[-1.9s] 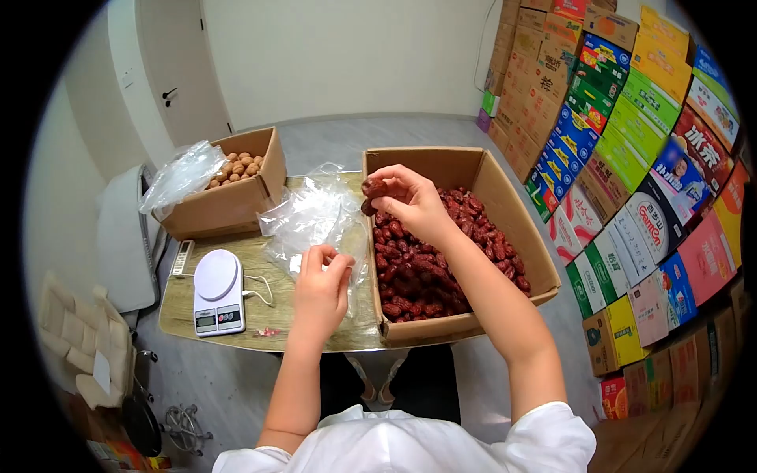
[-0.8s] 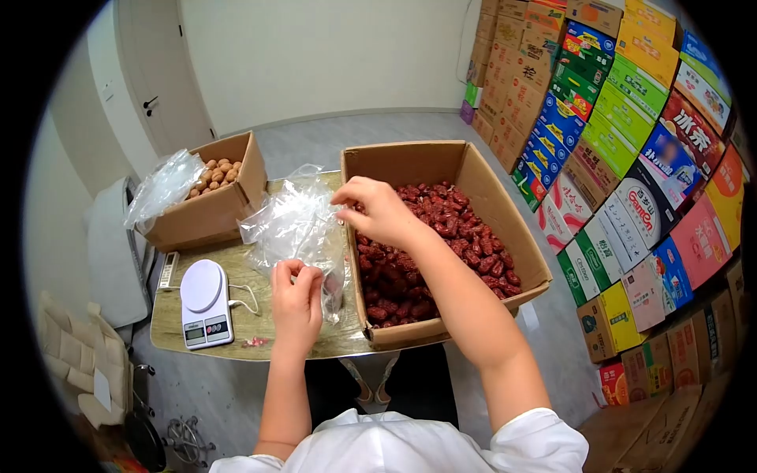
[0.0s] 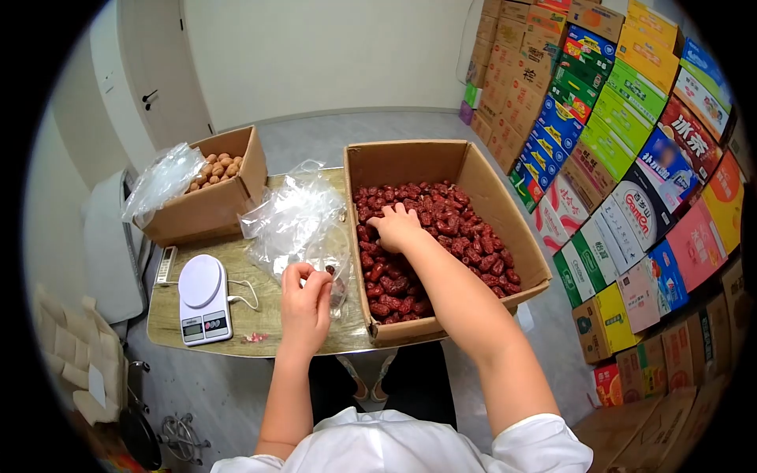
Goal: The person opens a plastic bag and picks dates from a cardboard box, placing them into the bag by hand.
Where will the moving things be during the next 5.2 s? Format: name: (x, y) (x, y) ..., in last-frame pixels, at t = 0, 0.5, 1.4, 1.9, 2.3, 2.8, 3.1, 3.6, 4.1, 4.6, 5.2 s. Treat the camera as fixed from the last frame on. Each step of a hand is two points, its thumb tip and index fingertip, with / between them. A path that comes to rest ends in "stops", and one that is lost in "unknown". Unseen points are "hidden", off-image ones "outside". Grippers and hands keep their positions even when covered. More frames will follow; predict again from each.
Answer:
handful of red dates: hidden hidden hidden hidden hidden hidden hidden hidden hidden (351, 203) (330, 268)
right hand: (385, 237)/(369, 221) (380, 235)/(363, 223) (337, 224)/(332, 205) (332, 237)/(321, 217) (365, 208)/(367, 198) (394, 267)/(382, 251) (394, 275)/(376, 259) (395, 278)/(382, 262) (397, 282)/(388, 264) (357, 211)/(360, 193) (336, 240)/(338, 224)

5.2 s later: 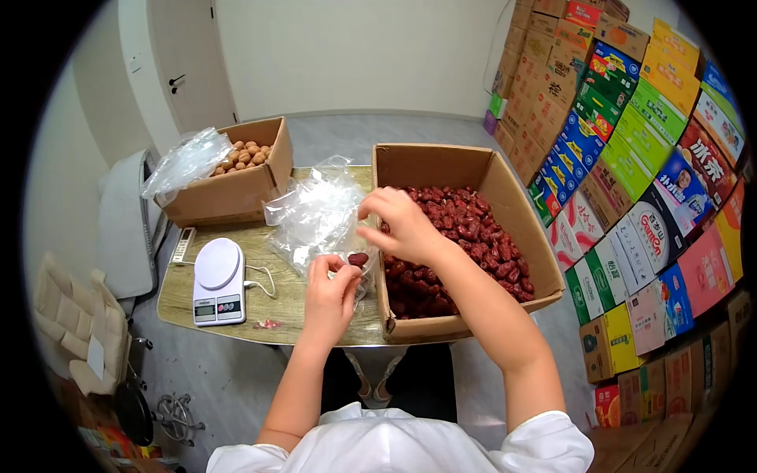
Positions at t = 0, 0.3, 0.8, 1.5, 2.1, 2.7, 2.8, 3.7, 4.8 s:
handful of red dates: hidden hidden hidden hidden hidden (410, 246) (417, 221) hidden hidden
right hand: (363, 234)/(366, 218) (394, 221)/(396, 214) (414, 288)/(421, 266) (411, 294)/(430, 268) (416, 297)/(406, 258) (413, 268)/(404, 234) (412, 247)/(410, 212) (393, 193)/(399, 178) (426, 248)/(429, 227)

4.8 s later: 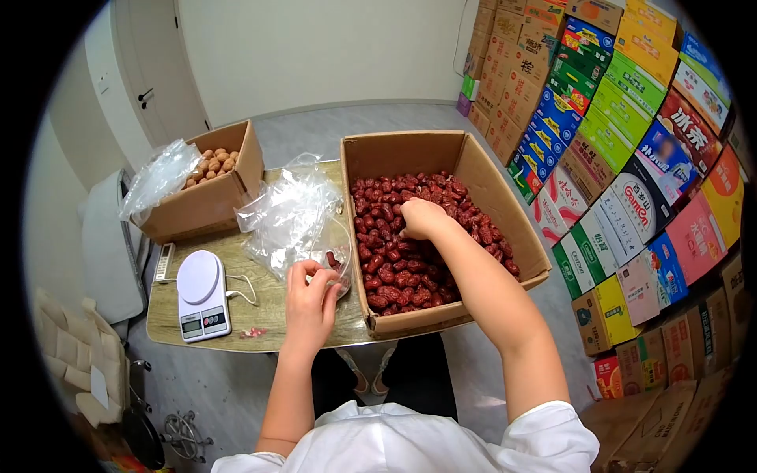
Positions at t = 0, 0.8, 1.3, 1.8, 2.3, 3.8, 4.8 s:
handful of red dates: hidden (395, 200) (337, 226) hidden hidden hidden hidden
handful of red dates: hidden hidden hidden hidden (396, 233) (358, 207) hidden
right hand: (403, 239)/(405, 217) (390, 211)/(392, 196) (346, 239)/(332, 234) (382, 199)/(379, 192) (410, 247)/(397, 236) (361, 221)/(362, 197) (399, 234)/(387, 226)

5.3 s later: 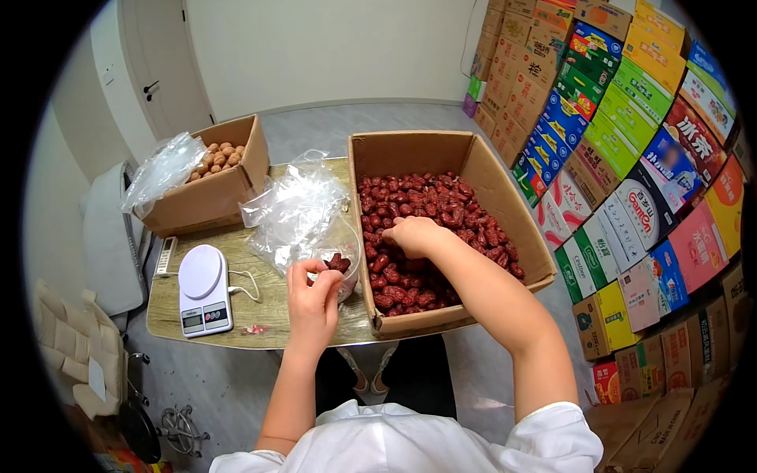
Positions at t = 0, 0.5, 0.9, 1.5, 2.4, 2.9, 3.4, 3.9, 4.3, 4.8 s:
handful of red dates: hidden hidden (388, 237) (337, 226) (338, 260) stops
handful of red dates: hidden hidden hidden hidden hidden hidden hidden hidden (386, 270) (379, 194)
right hand: (406, 247)/(385, 238) (403, 242)/(382, 240) (404, 239)/(392, 236) (347, 223)/(335, 208) (389, 250)/(381, 237) (401, 277)/(375, 270) (404, 272)/(385, 271) (401, 274)/(384, 273) (403, 276)/(386, 275) (397, 217)/(389, 210)

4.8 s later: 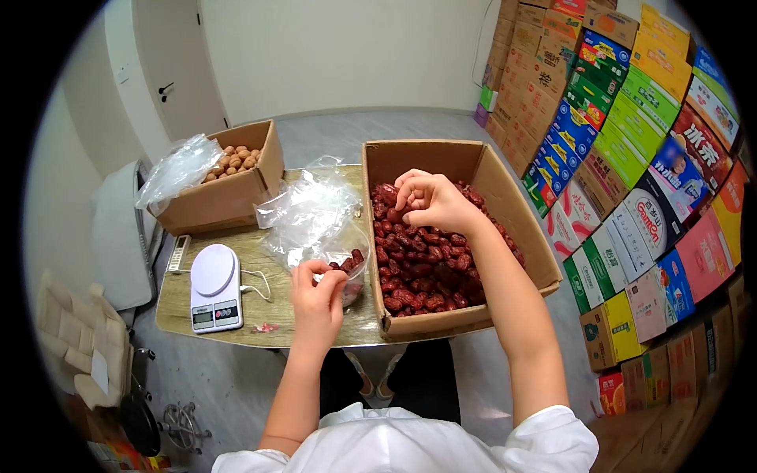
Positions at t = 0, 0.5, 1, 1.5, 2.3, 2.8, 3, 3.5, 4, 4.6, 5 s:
handful of red dates: (392, 199) (345, 263) (345, 263) hidden hidden hidden hidden hidden hidden hidden hidden
handful of red dates: hidden hidden hidden hidden hidden (402, 217) (387, 200) (343, 262) hidden hidden hidden
right hand: (408, 221)/(401, 215) (374, 255)/(366, 251) (407, 235)/(399, 230) (447, 285)/(435, 266) (420, 268)/(415, 265) (404, 229)/(404, 213) (382, 211)/(382, 199) (368, 222)/(374, 213) (401, 220)/(402, 214) (391, 257)/(384, 233) (393, 256)/(383, 234)

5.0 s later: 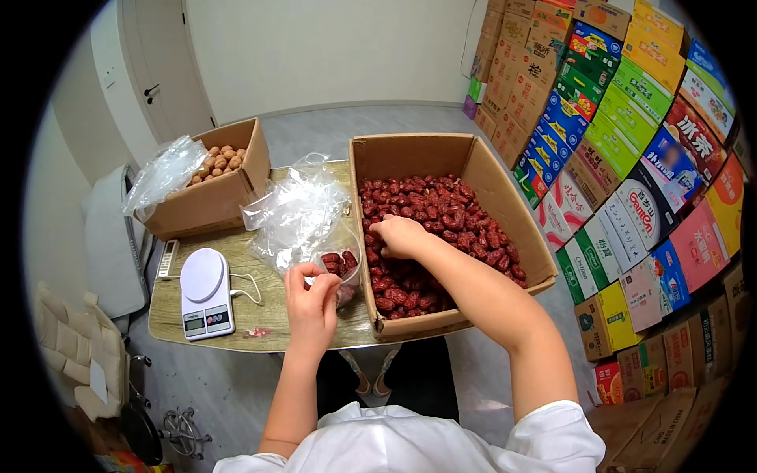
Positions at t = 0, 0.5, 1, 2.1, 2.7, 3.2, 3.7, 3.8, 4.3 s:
handful of red dates: hidden (380, 232) (356, 221) (334, 264) (334, 264) hidden hidden hidden hidden
handful of red dates: hidden hidden hidden hidden hidden (365, 197) (336, 264) hidden hidden
left hand: (334, 286)/(335, 281) (334, 287)/(335, 282) (333, 287)/(335, 281) (334, 292)/(334, 285) (333, 289)/(333, 282) (331, 287)/(332, 282) (330, 285)/(329, 281) (327, 284)/(326, 279) (318, 289)/(320, 286)
right hand: (384, 254)/(373, 232) (384, 244)/(379, 229) (361, 233)/(352, 217) (403, 223)/(392, 207) (404, 222)/(399, 220) (366, 209)/(360, 193) (352, 244)/(346, 231) (361, 222)/(359, 212) (421, 219)/(410, 211)

